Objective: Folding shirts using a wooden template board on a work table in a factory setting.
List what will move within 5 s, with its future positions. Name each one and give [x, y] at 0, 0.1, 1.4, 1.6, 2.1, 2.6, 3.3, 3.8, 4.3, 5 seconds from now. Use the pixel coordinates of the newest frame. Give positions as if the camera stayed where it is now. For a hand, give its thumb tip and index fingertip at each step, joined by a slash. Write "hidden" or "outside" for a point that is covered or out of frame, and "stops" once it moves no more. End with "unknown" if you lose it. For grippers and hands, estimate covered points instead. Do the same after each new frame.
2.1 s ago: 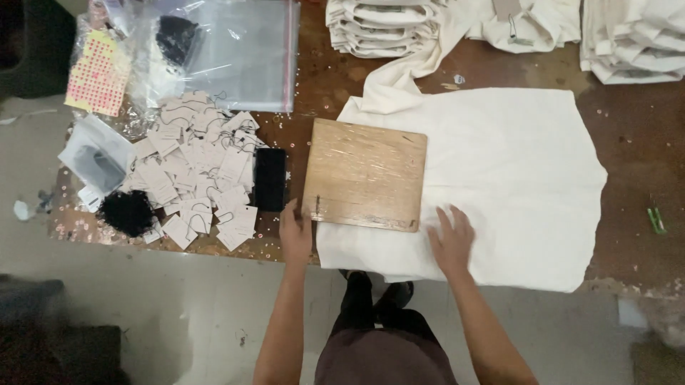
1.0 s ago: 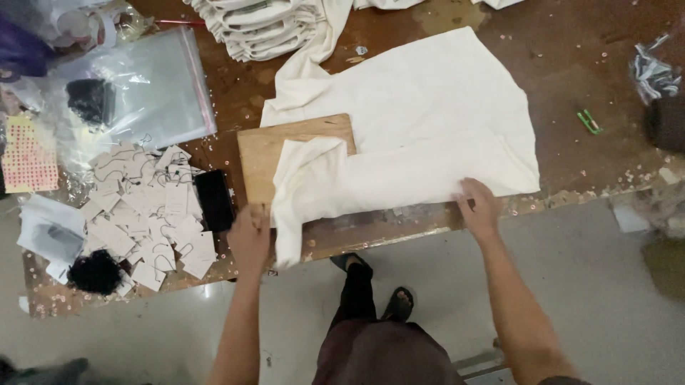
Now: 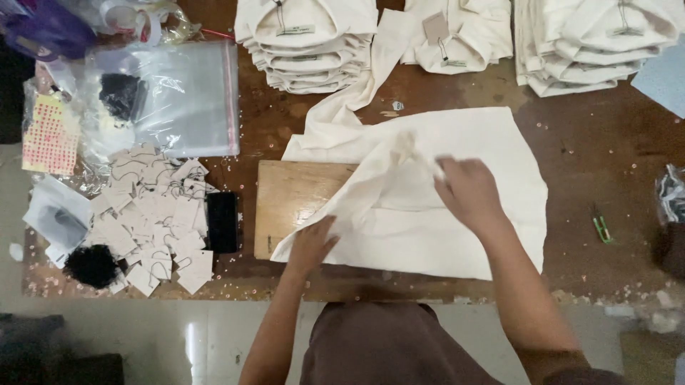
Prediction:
white long-sleeved shirt: [417, 198] [420, 197] [407, 221] [404, 224] [393, 235] [403, 225] [393, 223] [372, 221] [360, 227] [325, 220]
wooden template board: [305, 203] [305, 203] [305, 203] [305, 203] [305, 203] [305, 203] [305, 203] [305, 203] [305, 203] [260, 215]
left hand: [337, 242]/[334, 224] [320, 236]/[313, 218] [320, 237]/[326, 220] [312, 242]/[309, 220] [310, 269]/[312, 265] [380, 246]/[373, 228] [514, 265]/[516, 246] [489, 277]/[482, 266] [457, 288]/[426, 276] [266, 267]/[267, 272]
right hand: [443, 187]/[439, 169] [497, 238]/[472, 223] [333, 158]/[350, 154] [361, 165]/[364, 155] [347, 200]/[346, 198] [403, 204]/[404, 185] [521, 228]/[510, 210] [494, 203]/[489, 196] [440, 246]/[435, 242] [303, 194]/[310, 175]

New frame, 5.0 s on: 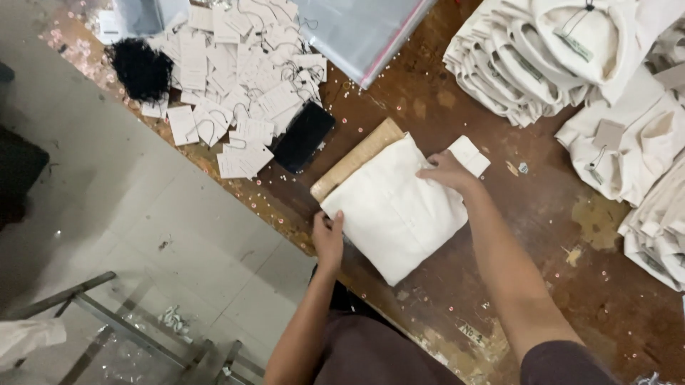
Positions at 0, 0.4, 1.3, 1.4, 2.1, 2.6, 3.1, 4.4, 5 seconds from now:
white long-sleeved shirt: [399, 209] [415, 238] [410, 216] [405, 218] [400, 207] [400, 207] [395, 203] [387, 191] [391, 195]
wooden template board: [356, 159] [456, 310] [508, 286] [530, 293] [545, 293] stops
paper hang tag with black string: hidden hidden hidden hidden hidden [292, 93] hidden [455, 323] [437, 314]
left hand: [336, 213]/[326, 215] [378, 305]/[382, 303] [401, 284]/[391, 284] [392, 277]/[386, 282] [270, 169]/[264, 162] [296, 103]/[296, 103] [408, 278]/[406, 274] [399, 273]/[401, 269] [410, 278]/[418, 273]
right hand: [418, 177]/[429, 163] [478, 227]/[468, 210] [549, 341]/[553, 342] [547, 334]/[557, 339] [438, 273]/[441, 271] [434, 270]/[435, 265] [401, 283]/[399, 286] [417, 291]/[417, 281] [406, 279]/[404, 274]

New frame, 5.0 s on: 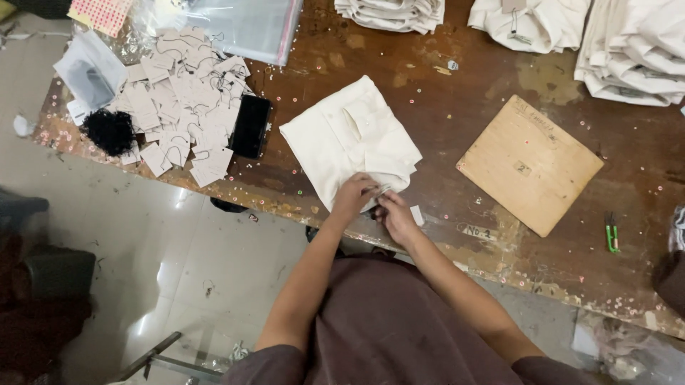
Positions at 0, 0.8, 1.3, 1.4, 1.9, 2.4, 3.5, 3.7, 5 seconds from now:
white long-sleeved shirt: [351, 144] [350, 146] [351, 144] [352, 143] [351, 143] [349, 138] outside outside hidden
paper hang tag with black string: [416, 215] [389, 210] [388, 212] [388, 211] [383, 209] [385, 201] [544, 12] outside hidden
left hand: [376, 192]/[380, 186] [381, 193]/[383, 174] [382, 195]/[387, 170] [381, 195]/[387, 170] [388, 191]/[389, 172] [351, 193]/[348, 184] [541, 2]/outside outside [299, 283]/[278, 271]
right hand: [378, 199]/[376, 196] [396, 198]/[395, 198] [388, 196]/[385, 195] [387, 196]/[384, 196] [390, 196]/[386, 196] [389, 212]/[394, 202] outside outside [317, 254]/[300, 245]

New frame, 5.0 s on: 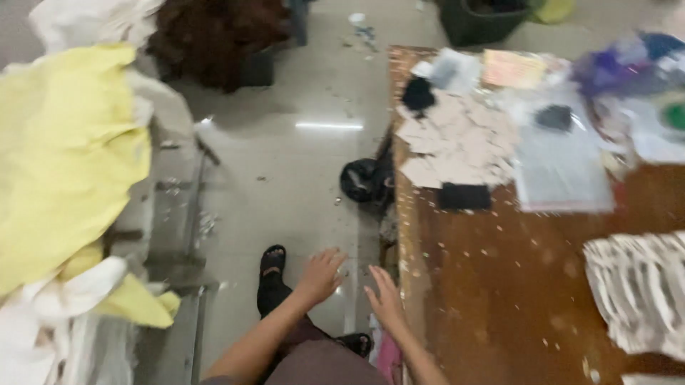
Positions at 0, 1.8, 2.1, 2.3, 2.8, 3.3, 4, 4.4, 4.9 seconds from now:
wooden template board: outside outside outside outside outside outside outside outside [476, 271]
yellow long-sleeved shirt: [64, 160] outside outside outside [497, 376] outside outside [534, 378] [519, 373]
left hand: [338, 276]/[344, 254] [360, 383]/[358, 379] [404, 336]/[405, 340] [408, 265]/[407, 260] [501, 289]/[513, 283] [531, 337]/[549, 330] outside [452, 287]/[468, 281] [457, 225]/[468, 215]
right hand: [367, 285]/[370, 266] outside outside [540, 340]/[569, 347] outside outside outside outside [482, 315]/[486, 326]

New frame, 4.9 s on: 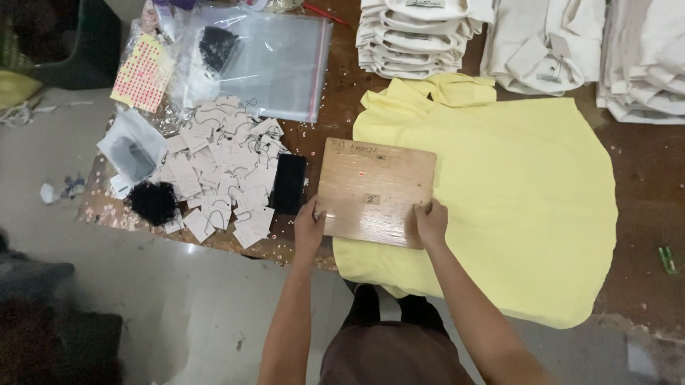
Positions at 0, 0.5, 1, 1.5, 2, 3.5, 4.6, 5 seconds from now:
wooden template board: [376, 192] [383, 188] [383, 188] [378, 177] [344, 181] stops
yellow long-sleeved shirt: [476, 203] [476, 203] [503, 218] [519, 200] [512, 172] [510, 172] [482, 204] [481, 200]
left hand: [324, 213]/[316, 195] [314, 237]/[306, 230] [371, 309]/[365, 304] [374, 208]/[352, 189] [398, 255]/[393, 249] [401, 189]/[405, 178] [391, 203]/[382, 193] [438, 215]/[432, 197]
right hand: [420, 205]/[431, 198] [553, 350]/[551, 354] [543, 326]/[530, 307] [531, 276]/[542, 262] [429, 278]/[440, 248] [572, 211]/[569, 202] [441, 151]/[466, 136] [416, 178]/[417, 158]

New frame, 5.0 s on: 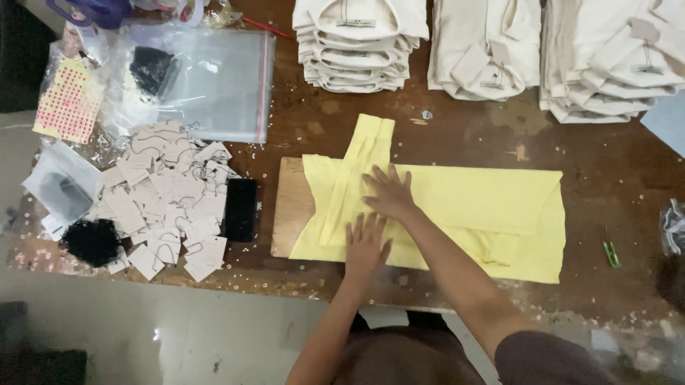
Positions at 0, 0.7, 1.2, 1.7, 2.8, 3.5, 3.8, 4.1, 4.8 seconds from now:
wooden template board: [292, 206] [292, 206] [292, 206] [292, 206] [292, 206] [292, 206] [287, 202] [399, 229] [433, 209]
yellow long-sleeved shirt: [428, 217] [447, 220] [455, 223] [452, 226] [414, 217] [339, 215] [339, 211] [348, 216] [373, 230]
left hand: [386, 236]/[380, 217] [530, 238]/[537, 218] [561, 274]/[545, 250] [557, 283]/[533, 257] [531, 285]/[507, 270] [302, 257]/[316, 256] [294, 252]/[292, 259] [343, 292]/[336, 302] [389, 288]/[386, 291]
right hand: [365, 198]/[366, 176] [580, 218]/[576, 202] [562, 217]/[559, 195] [569, 216]/[567, 193] [525, 226]/[509, 220] [287, 193]/[280, 189] [338, 180]/[344, 164] [357, 156]/[348, 149] [432, 249]/[430, 248]

